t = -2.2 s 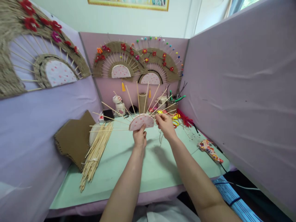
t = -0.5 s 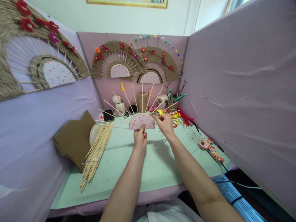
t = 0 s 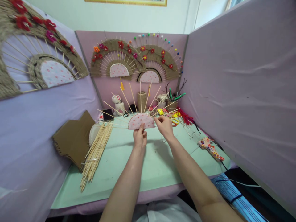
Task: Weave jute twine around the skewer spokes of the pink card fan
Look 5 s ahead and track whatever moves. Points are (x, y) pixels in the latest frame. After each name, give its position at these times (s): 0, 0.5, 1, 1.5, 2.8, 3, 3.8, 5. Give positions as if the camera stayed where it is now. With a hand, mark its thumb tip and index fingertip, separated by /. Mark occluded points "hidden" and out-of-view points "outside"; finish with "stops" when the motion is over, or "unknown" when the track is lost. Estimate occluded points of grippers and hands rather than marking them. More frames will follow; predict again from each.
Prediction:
pink card fan with bare skewer spokes: (141, 121) (141, 121) (141, 121) (141, 121) (147, 124) stops
loose strand of jute twine: (163, 136) (160, 130) (159, 129) (157, 130) (158, 124) stops
left hand: (145, 122)/(141, 123) (144, 122)/(141, 123) (144, 123)/(140, 124) (143, 122)/(140, 123) (152, 125)/(150, 122) stops
right hand: (155, 117)/(156, 122) (155, 119)/(156, 125) (156, 122)/(156, 128) (155, 124)/(156, 129) (152, 130)/(156, 119) (152, 130)/(157, 118) (154, 129)/(159, 118) (152, 131)/(156, 119)

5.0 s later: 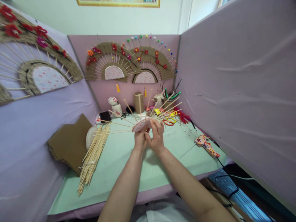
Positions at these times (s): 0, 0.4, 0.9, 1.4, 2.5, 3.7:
loose strand of jute twine: (154, 125) (151, 134) (151, 135) (151, 136) (153, 125) (151, 125)
left hand: (147, 124)/(145, 123) (139, 122)/(140, 123) (140, 123)/(141, 123) (141, 123)/(141, 123) (146, 125)/(145, 123) (150, 127)/(149, 125)
right hand: (147, 132)/(150, 120) (151, 130)/(153, 121) (152, 129)/(152, 121) (153, 129)/(155, 119) (150, 130)/(152, 120) (149, 132)/(148, 123)

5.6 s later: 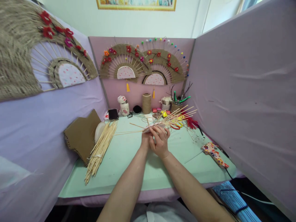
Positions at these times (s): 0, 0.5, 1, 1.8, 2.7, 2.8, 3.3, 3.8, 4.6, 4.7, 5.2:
pink card fan with bare skewer spokes: (151, 128) (151, 129) (149, 124) (149, 122) (147, 122) (146, 122) (146, 121) (146, 121) (148, 122) stops
floral patterned hot glue gun: (215, 154) (215, 154) (215, 154) (215, 154) (215, 154) (215, 154) (214, 150) (212, 146) (176, 138) stops
loose strand of jute twine: hidden hidden (163, 128) (165, 129) (165, 129) (165, 128) (164, 134) (164, 135) (160, 142) stops
right hand: (152, 136)/(149, 127) (150, 138)/(146, 129) (155, 140)/(152, 133) (158, 136)/(157, 135) (155, 141)/(151, 134) (155, 143)/(151, 136) (213, 154)/(217, 150) (207, 150)/(209, 147) (169, 141)/(169, 147) (168, 141)/(169, 149) (168, 139)/(165, 144)

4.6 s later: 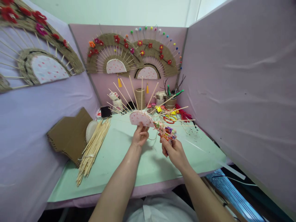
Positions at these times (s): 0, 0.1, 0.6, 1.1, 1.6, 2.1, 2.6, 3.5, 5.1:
right hand: (162, 136)/(162, 143) (160, 136)/(162, 145) (160, 135)/(158, 139) (161, 135)/(162, 147) (161, 135)/(163, 149) (161, 136)/(164, 152) stops

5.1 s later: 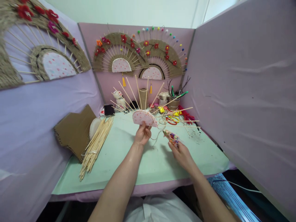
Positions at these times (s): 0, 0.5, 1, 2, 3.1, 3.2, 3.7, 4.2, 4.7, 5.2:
pink card fan with bare skewer spokes: (144, 118) (145, 118) (144, 117) (143, 117) (143, 117) (143, 117) (143, 117) (144, 117) (150, 118) (150, 118)
loose strand of jute twine: (159, 133) (159, 132) (156, 130) (158, 127) (157, 128) (157, 128) (157, 129) (157, 135) (159, 135) (160, 135)
left hand: (144, 121)/(145, 119) (144, 120)/(145, 121) (145, 120)/(143, 120) (145, 120)/(141, 119) (145, 120)/(141, 119) (145, 120)/(142, 119) (145, 119)/(142, 119) (145, 120)/(143, 120) (152, 122)/(148, 120) (153, 123)/(149, 120)

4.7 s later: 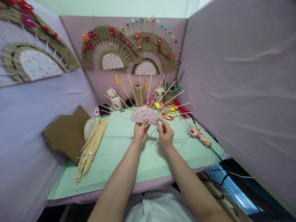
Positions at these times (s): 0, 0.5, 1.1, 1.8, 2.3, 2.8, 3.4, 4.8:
left hand: (148, 119)/(144, 117) (149, 120)/(145, 117) (147, 120)/(144, 117) (147, 120)/(144, 118) (145, 119)/(142, 118) (145, 119)/(142, 118) (144, 118)/(141, 118) (140, 117)/(143, 116)
right hand: (160, 125)/(159, 119) (160, 125)/(159, 118) (160, 125)/(159, 118) (160, 124)/(158, 120) (159, 125)/(156, 121) (157, 126)/(155, 121) (156, 126)/(153, 122) (148, 132)/(149, 131)

